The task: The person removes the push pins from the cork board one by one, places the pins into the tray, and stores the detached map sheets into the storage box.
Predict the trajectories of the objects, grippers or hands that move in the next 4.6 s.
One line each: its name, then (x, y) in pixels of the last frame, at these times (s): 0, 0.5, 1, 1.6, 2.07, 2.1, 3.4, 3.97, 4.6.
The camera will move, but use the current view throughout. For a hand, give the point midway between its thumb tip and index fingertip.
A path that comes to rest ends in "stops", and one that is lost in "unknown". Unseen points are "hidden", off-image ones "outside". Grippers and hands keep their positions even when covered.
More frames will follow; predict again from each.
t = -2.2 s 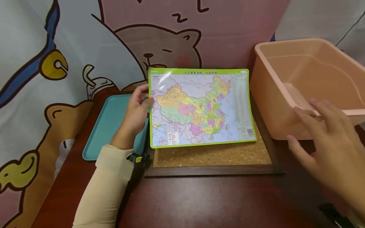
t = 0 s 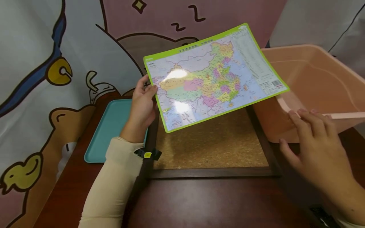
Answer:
green-bordered map of China: (212, 79) (218, 81) (229, 87) (227, 89) (234, 85) (234, 86) (246, 82) stops
left hand: (158, 78) (167, 75) (180, 75) (180, 77) (187, 74) (188, 73) (210, 63) (224, 60) (233, 60)
right hand: (293, 126) (292, 126) (286, 126) (256, 128) stops

